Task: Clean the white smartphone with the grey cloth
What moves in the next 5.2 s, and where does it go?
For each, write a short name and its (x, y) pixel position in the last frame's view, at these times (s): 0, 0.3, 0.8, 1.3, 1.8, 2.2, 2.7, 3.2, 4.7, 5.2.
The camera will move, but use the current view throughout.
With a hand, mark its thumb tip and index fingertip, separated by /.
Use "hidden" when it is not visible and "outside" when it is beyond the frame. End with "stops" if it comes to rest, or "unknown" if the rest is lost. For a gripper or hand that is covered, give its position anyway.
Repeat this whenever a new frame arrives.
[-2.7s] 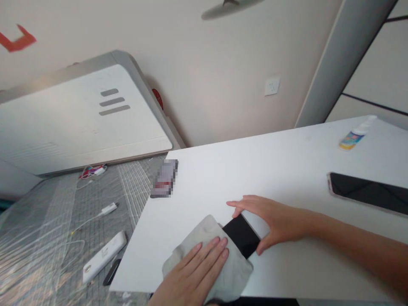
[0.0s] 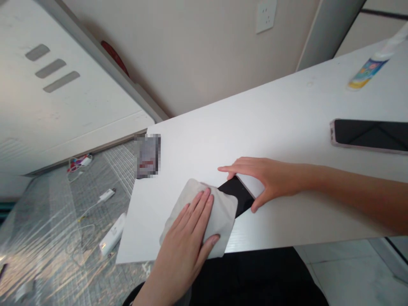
white smartphone: (223, 204) (218, 209) (225, 204) (217, 210) (219, 210) (226, 210) hidden hidden (227, 200) (231, 202)
grey cloth: (200, 218) (224, 215) (205, 218) (227, 211) (224, 217) (192, 233) hidden hidden (188, 227) (226, 213)
left hand: (219, 236)/(215, 201) (246, 232)/(246, 196) (231, 225)/(219, 192) (240, 208)/(230, 181) (251, 220)/(239, 189) (223, 226)/(213, 200) (237, 126)/(231, 99) (192, 121)/(174, 90) (212, 226)/(202, 199) (236, 247)/(248, 219)
right hand: (249, 218)/(218, 172) (248, 212)/(218, 173) (246, 219)/(217, 173) (246, 215)/(217, 174) (249, 216)/(217, 172) (255, 212)/(223, 173) unknown

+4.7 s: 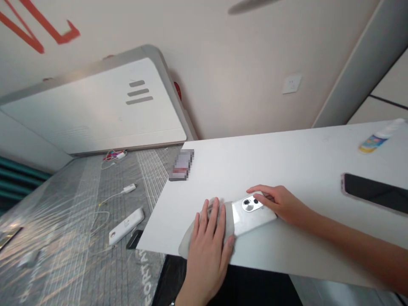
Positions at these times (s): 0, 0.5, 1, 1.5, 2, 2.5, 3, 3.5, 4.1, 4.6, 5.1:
white smartphone: (244, 216) (246, 220) (242, 223) (241, 223) (237, 223) stops
grey cloth: (208, 229) (240, 229) (225, 236) (227, 237) (234, 235) (212, 234) (220, 234) (236, 236) (232, 237) (224, 236) (216, 235)
left hand: (226, 236)/(225, 209) (246, 261)/(260, 237) (220, 241)/(234, 220) (234, 244)/(243, 216) (242, 245)/(257, 221) (214, 249)/(226, 224) (226, 246)/(239, 220) (243, 247)/(258, 220) (242, 243)/(251, 215) unknown
right hand: (251, 196)/(246, 196) (254, 198)/(250, 199) (262, 235)/(249, 203) (262, 237)/(249, 206) (263, 238)/(249, 206) (261, 236)/(248, 206) (262, 239)/(248, 207) stops

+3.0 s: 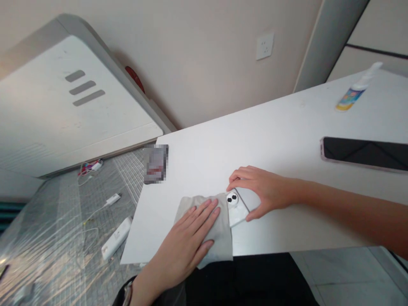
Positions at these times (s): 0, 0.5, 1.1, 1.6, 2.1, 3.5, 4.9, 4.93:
grey cloth: (205, 228) (222, 226) (219, 228) (210, 229) (202, 230) (224, 225) (222, 228) (225, 226)
left hand: (213, 239)/(222, 211) (230, 236)/(241, 208) (229, 233)/(233, 203) unknown
right hand: (247, 225)/(230, 195) (247, 224)/(230, 193) (245, 225)/(231, 192) (246, 226)/(230, 193) (247, 226)/(231, 194) (249, 226)/(232, 193) (252, 218)/(232, 191) (252, 216)/(233, 192)

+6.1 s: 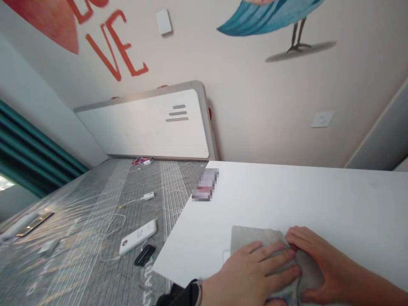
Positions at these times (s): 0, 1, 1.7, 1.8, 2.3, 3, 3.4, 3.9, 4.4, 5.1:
white smartphone: (260, 265) (266, 271) (269, 269) (267, 266) (266, 264) (269, 267) (266, 267) (259, 266) (266, 267) (261, 265)
grey cloth: (265, 263) (261, 270) (245, 272) (266, 272) (266, 273) (247, 276) (259, 275) (263, 280) (258, 270) (267, 272)
left hand: outside/(299, 271) outside/(294, 277) outside/(280, 273) outside/(302, 273) outside/(305, 273) (266, 300)/(285, 266) (279, 302)/(292, 258) outside/(299, 274) outside/(287, 264) outside/(303, 262)
right hand: (305, 298)/(282, 242) (304, 301)/(278, 245) (301, 299)/(281, 246) (301, 300)/(287, 251) (299, 297)/(290, 253) (300, 299)/(284, 248) (301, 304)/(285, 250) (300, 301)/(286, 253) (302, 305)/(282, 247) (301, 301)/(282, 245)

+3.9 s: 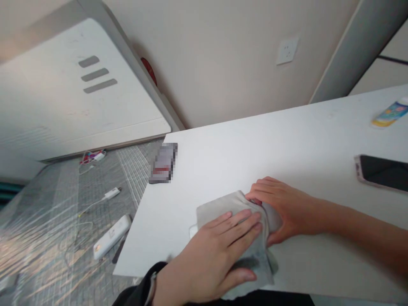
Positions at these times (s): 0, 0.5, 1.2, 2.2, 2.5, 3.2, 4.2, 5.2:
white smartphone: (229, 231) (236, 230) (232, 228) (237, 233) (235, 232) (235, 233) (234, 227) (249, 219)
grey cloth: (235, 241) (229, 235) (236, 236) (215, 236) (207, 236) (222, 237) (211, 233) (225, 228)
left hand: (259, 283)/(265, 228) (250, 276)/(253, 223) (272, 281)/(268, 217) (242, 253)/(238, 212) (238, 251)/(231, 210) (249, 256)/(250, 216) (227, 250)/(228, 215) (238, 220)/(242, 222)
right hand: (267, 248)/(254, 210) (268, 252)/(251, 206) (269, 246)/(251, 204) (264, 250)/(251, 209) (264, 253)/(250, 210) (263, 248)/(250, 208) (262, 249)/(250, 208) (258, 225)/(265, 220)

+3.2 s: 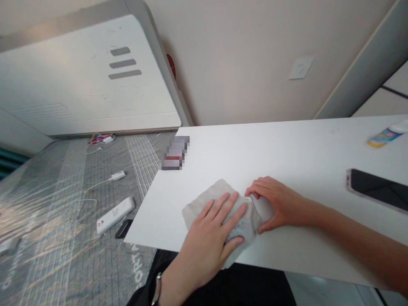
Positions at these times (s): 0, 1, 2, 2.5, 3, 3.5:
white smartphone: (233, 220) (233, 215) (248, 208) (249, 204) (245, 207) (252, 177)
grey cloth: (222, 221) (212, 217) (226, 213) (229, 211) (242, 204) (251, 193)
left hand: (244, 239)/(249, 206) (225, 234)/(230, 203) (238, 208)/(242, 209) (233, 205)/(235, 210) (248, 209)/(237, 213) (235, 175)/(240, 175)
right hand: (257, 234)/(248, 200) (256, 235)/(249, 201) (255, 213)/(261, 210) (261, 204)/(260, 204) (251, 216)/(251, 213) (247, 204)/(242, 189)

